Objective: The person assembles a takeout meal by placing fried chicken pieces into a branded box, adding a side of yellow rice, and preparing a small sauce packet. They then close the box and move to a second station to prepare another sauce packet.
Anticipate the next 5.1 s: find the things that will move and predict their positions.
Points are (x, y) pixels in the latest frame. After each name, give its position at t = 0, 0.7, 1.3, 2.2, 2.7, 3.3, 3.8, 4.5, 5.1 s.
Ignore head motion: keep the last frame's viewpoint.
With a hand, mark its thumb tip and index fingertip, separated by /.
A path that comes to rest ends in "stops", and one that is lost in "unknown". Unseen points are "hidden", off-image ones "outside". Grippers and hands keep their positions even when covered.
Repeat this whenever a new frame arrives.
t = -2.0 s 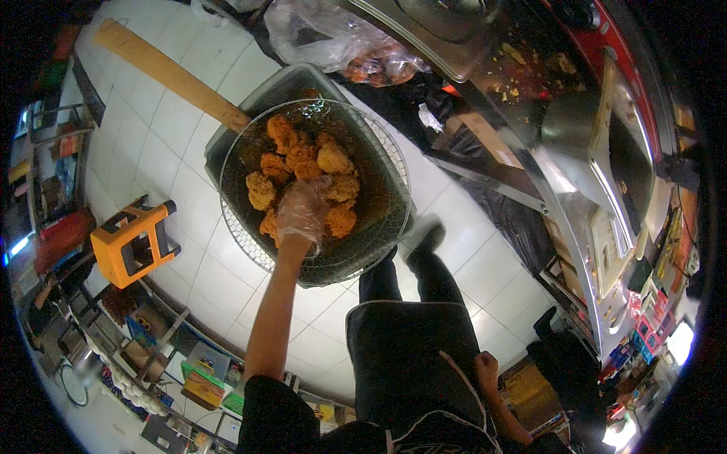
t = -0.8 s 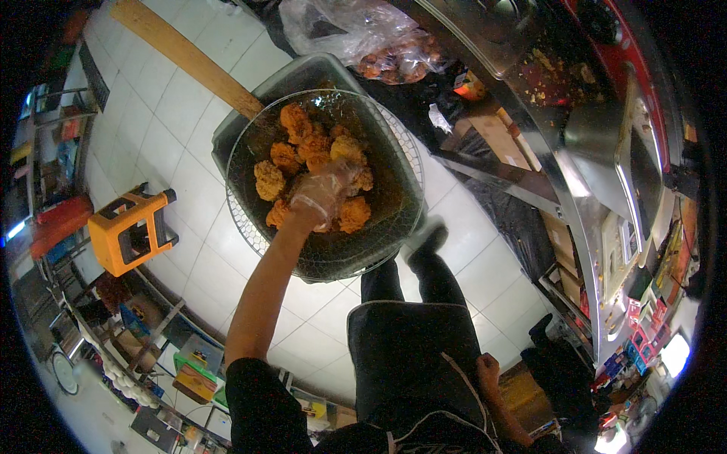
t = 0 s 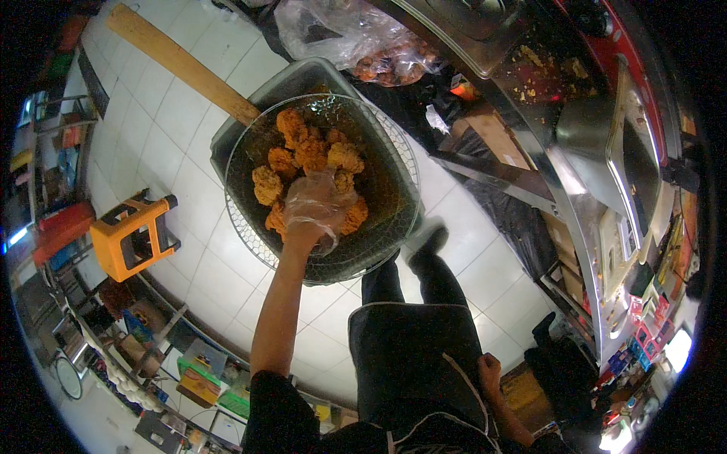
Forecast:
round fried chicken piece: (321, 204) (327, 233) (602, 341) (673, 122) (680, 140) stops
left hand: (350, 189)/(330, 176) (291, 249)/(295, 204) (611, 352)/(609, 299) (677, 131)/(665, 88) (618, 300)/(624, 274) (610, 314)/(613, 289) stops
right hand: (479, 357)/(478, 363) (478, 346)/(476, 348) (501, 313)/(495, 307) (542, 354)/(540, 347) (599, 333)/(609, 322) (593, 339)/(606, 326) stops

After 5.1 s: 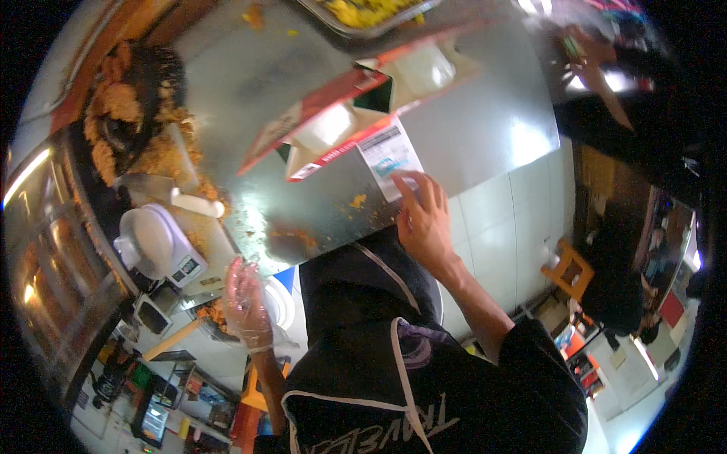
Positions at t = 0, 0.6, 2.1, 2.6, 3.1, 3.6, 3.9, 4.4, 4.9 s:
black stone pestle: (123, 132) (120, 130) (105, 110) (120, 124) (94, 119) (84, 144) (75, 153) (84, 161) (88, 171)
left hand: (253, 278)/(239, 259) (202, 292)/(188, 276) (183, 285)/(173, 269) (187, 279)/(177, 262) (188, 278)/(177, 262) (182, 280)/(173, 264) (176, 274)/(168, 258) (176, 268)/(166, 250) (157, 260)/(145, 243)
right hand: (408, 211)/(401, 178) (142, 140)/(135, 121) (111, 99)/(105, 75) (130, 119)/(135, 101) (102, 110)/(108, 90) (94, 128)/(102, 111) (86, 135)/(88, 119) (102, 147)/(106, 128) (114, 150)/(114, 133)

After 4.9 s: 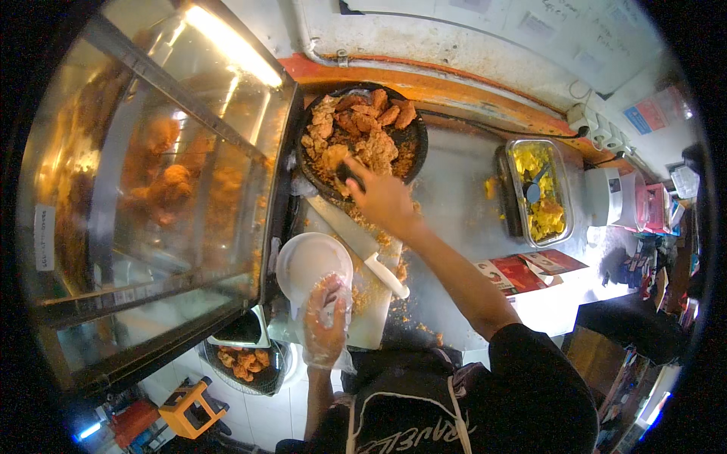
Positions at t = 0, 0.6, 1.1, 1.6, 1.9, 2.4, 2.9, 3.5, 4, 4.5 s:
oblong fried chicken piece: (377, 150) (377, 141) (384, 152) (377, 147) (376, 140) (343, 143) (342, 155) (543, 324) (561, 269) (564, 270)
black stone pestle: (349, 175) (467, 241) (441, 183) (423, 164) (447, 186) (428, 163) (377, 160) stops
red takeout box: (553, 268) (553, 268) (553, 268) (553, 268) (553, 268) (553, 268) (553, 268) (537, 264) (537, 256) (538, 257)
left hand: (343, 297)/(333, 273) (398, 156)/(380, 129) (366, 176)/(344, 165) (389, 183)/(373, 160) (381, 163)/(374, 150) (319, 137)/(323, 134) (285, 151)/(303, 137) (530, 306)/(532, 301) (553, 272)/(555, 261) (554, 277)/(557, 261)
right hand: (349, 173)/(350, 157) (474, 251)/(480, 234) (444, 193)/(454, 169) (430, 169)/(437, 153) (458, 193)/(458, 180) (431, 172)/(438, 157) (368, 183)/(385, 158) (553, 271)/(554, 266) (544, 271)/(543, 268) (541, 274)/(540, 270)

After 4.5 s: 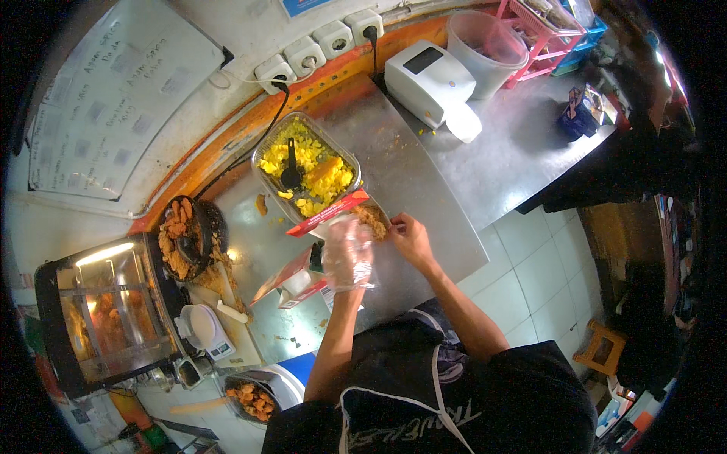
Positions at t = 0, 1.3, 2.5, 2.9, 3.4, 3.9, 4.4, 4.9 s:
round fried chicken piece: (177, 263) (177, 263) (185, 256) (183, 252) (160, 275) (275, 320) (303, 272) (316, 260)
left hand: (370, 234)/(354, 218) (372, 233)/(360, 218) (206, 265)/(189, 248) (199, 258)/(187, 247) (149, 277)/(161, 260) (251, 312)/(287, 297) (297, 261)/(297, 254) (326, 272)/(313, 262)
right hand: (392, 227)/(393, 223) (393, 230)/(392, 227) (314, 306)/(308, 306) (278, 292)/(276, 293) (353, 295)/(349, 288) (332, 277)/(331, 269) (334, 267)/(337, 266) (338, 267)/(340, 266)

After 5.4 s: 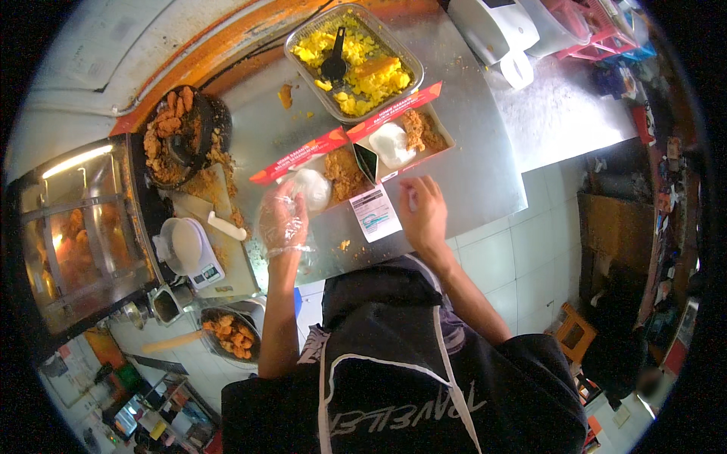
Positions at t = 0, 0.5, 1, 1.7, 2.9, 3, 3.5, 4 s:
left hand: (307, 193)/(297, 183) (307, 202)/(297, 191) (290, 209)/(272, 199) (294, 214)/(285, 205) (434, 296)/(432, 292) (445, 314)/(443, 308) (460, 313)/(457, 308) (452, 308)/(452, 302)
right hand: (401, 191)/(401, 188) (389, 215)/(396, 218) (389, 214)/(396, 217) (389, 218)/(395, 221) (514, 6)/(509, 4) (510, 6)/(504, 5) (510, 12)/(505, 12) outside

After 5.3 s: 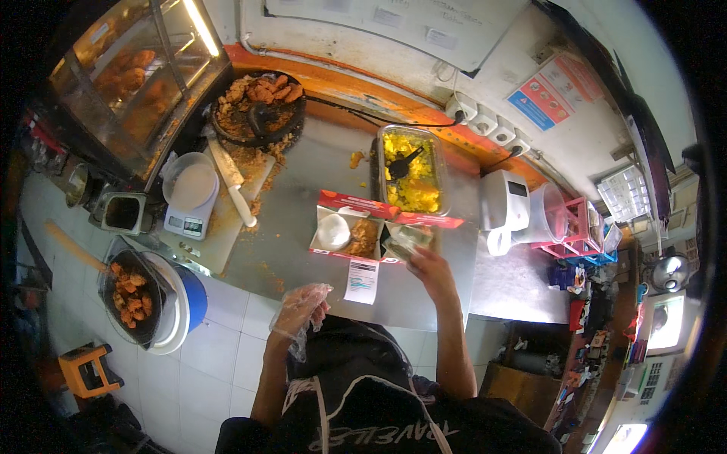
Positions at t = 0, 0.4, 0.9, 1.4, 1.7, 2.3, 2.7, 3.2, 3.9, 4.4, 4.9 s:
clear sauce packet: (400, 246) (352, 229) (356, 220) (356, 220) (356, 220) (356, 220) hidden hidden hidden hidden hidden
black plastic scoop: (399, 168) (399, 168) (400, 171) (393, 169) (410, 154) (414, 160) (412, 175) (400, 181) (410, 183) (412, 178) (416, 177)
left hand: (322, 291)/(329, 290) (306, 250)/(308, 248) (329, 219)/(333, 215) (381, 129)/(380, 139) (385, 149)/(384, 151) (381, 172)/(370, 177) (376, 171)/(374, 164) (385, 171)/(383, 167) (404, 167)/(404, 162) (404, 161)/(402, 160) (402, 160)/(403, 161)
right hand: (410, 253)/(408, 245) (363, 231)/(365, 227) (422, 166)/(417, 160) (414, 168)/(401, 157) (432, 167)/(427, 159) (431, 175)/(425, 165) (423, 186)/(421, 182) (413, 182)/(406, 186) (421, 182)/(413, 184) (425, 181)/(418, 182) (431, 184)/(424, 184)

